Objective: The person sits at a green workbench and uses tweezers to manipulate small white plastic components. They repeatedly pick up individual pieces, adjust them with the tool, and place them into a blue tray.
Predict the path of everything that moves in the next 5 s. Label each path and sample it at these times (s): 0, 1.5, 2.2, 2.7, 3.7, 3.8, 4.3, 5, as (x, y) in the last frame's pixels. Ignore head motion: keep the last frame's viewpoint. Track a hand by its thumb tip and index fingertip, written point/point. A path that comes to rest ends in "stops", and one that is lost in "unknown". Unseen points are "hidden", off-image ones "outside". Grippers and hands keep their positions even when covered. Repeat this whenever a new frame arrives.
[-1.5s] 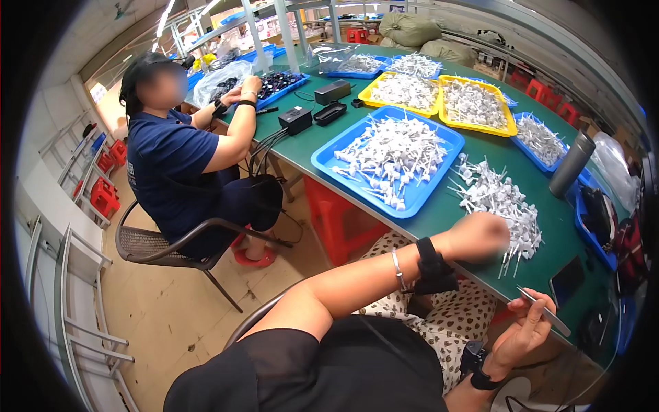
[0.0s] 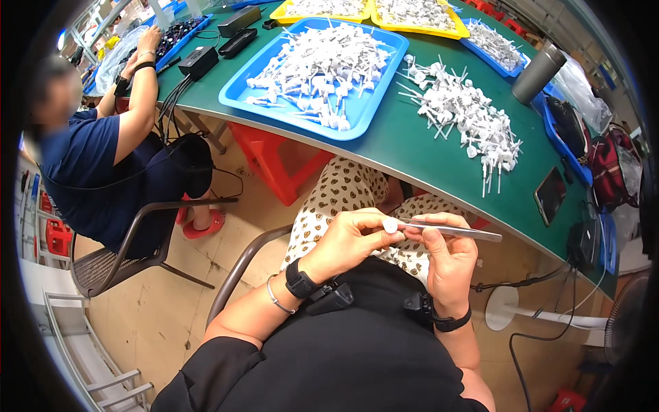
metal tweezers: (453, 231) (445, 243) (446, 239) (444, 240) (448, 237) (448, 238) (439, 246) (445, 238)
right hand: (427, 230)/(427, 216) (408, 234)/(411, 226) (410, 232)/(414, 224) (408, 233)/(409, 229) (412, 235)/(414, 228) (411, 235)/(413, 228) (401, 238)/(406, 233) (408, 234)/(410, 226)

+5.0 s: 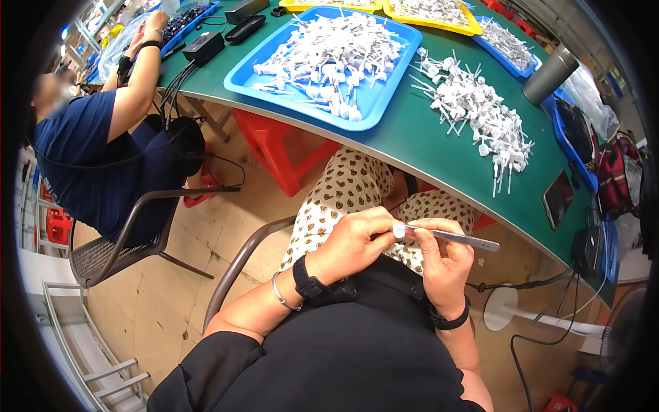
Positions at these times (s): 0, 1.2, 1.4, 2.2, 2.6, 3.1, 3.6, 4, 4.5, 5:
metal tweezers: (454, 237) (470, 231) (493, 226) (558, 239) (558, 239) (535, 230) (483, 234) (469, 236) stops
white plastic stemmed component: (398, 230) (397, 227) (390, 208) hidden hidden hidden hidden hidden hidden hidden
white plastic stemmed component: hidden hidden hidden hidden hidden (445, 98) (416, 219) (405, 219) (411, 223) (410, 224)
left hand: (399, 234)/(402, 228) (401, 235)/(408, 227) (391, 208)/(401, 201) (503, 175)/(496, 158) (496, 141)/(495, 129) (444, 110)/(442, 99) (416, 226)/(419, 220) (410, 227)/(407, 222) (409, 229)/(416, 222) (405, 230)/(416, 223)
right hand: (417, 231)/(418, 223) (438, 227)/(439, 218) (469, 220)/(470, 210) (552, 226)/(545, 218) (550, 227)/(546, 219) (521, 219)/(519, 210) (454, 229)/(457, 215) (439, 230)/(443, 218) (432, 229)/(436, 219) (433, 227)/(435, 218)

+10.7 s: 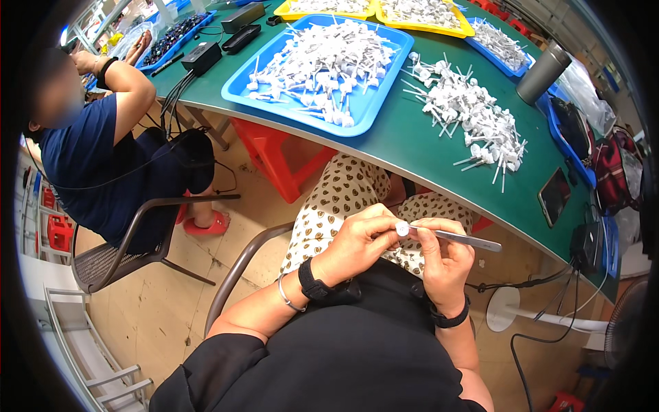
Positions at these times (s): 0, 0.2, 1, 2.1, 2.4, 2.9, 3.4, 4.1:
metal tweezers: (456, 238) (455, 238) (452, 239) (452, 241) (450, 243) (446, 246) (446, 248) (459, 235)
right hand: (420, 231)/(422, 225) (420, 229)/(422, 223) (416, 231)/(420, 225) (418, 234)/(421, 225) (413, 234)/(417, 226) (410, 234)/(415, 226) (409, 237)/(411, 232) (423, 230)/(426, 220)

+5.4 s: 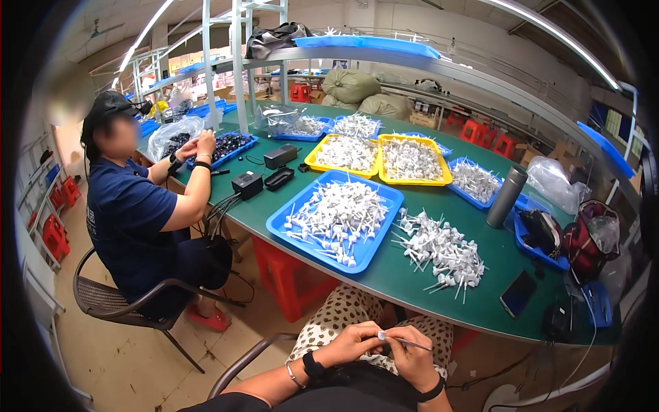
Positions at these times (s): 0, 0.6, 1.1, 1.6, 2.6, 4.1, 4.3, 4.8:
metal tweezers: (411, 343) (423, 338) (421, 339) (500, 285) (419, 340) stops
right hand: (388, 338)/(389, 335) (398, 335)/(400, 328) (395, 336)/(397, 329) (497, 282)/(485, 285) (392, 334)/(396, 330) (397, 335)/(398, 330) (392, 335)/(395, 331) (391, 334)/(394, 331)

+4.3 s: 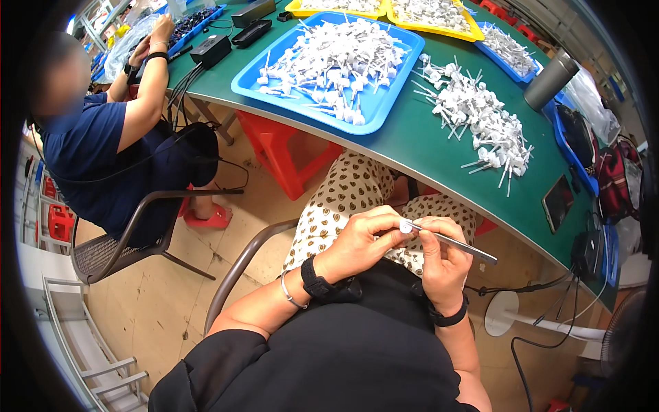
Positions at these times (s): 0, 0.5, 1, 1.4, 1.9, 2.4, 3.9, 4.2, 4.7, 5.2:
metal tweezers: (455, 243) (454, 245) (451, 239) (476, 232) (491, 230) (546, 237) (464, 238) (464, 239) stops
white plastic stemmed component: (406, 227) (405, 226) (405, 229) (402, 220) (380, 154) hidden hidden hidden hidden hidden
left hand: (405, 231)/(412, 228) (405, 231)/(412, 227) (404, 232)/(411, 229) (404, 227)/(413, 223) (379, 156)/(388, 146) (455, 151)/(460, 138) (404, 230)/(411, 224) stops
right hand: (420, 231)/(423, 226) (418, 230)/(422, 225) (419, 232)/(422, 226) (444, 225)/(448, 216) (468, 222)/(468, 212) (537, 226)/(533, 214) (433, 231)/(436, 219) (430, 230)/(432, 222) stops

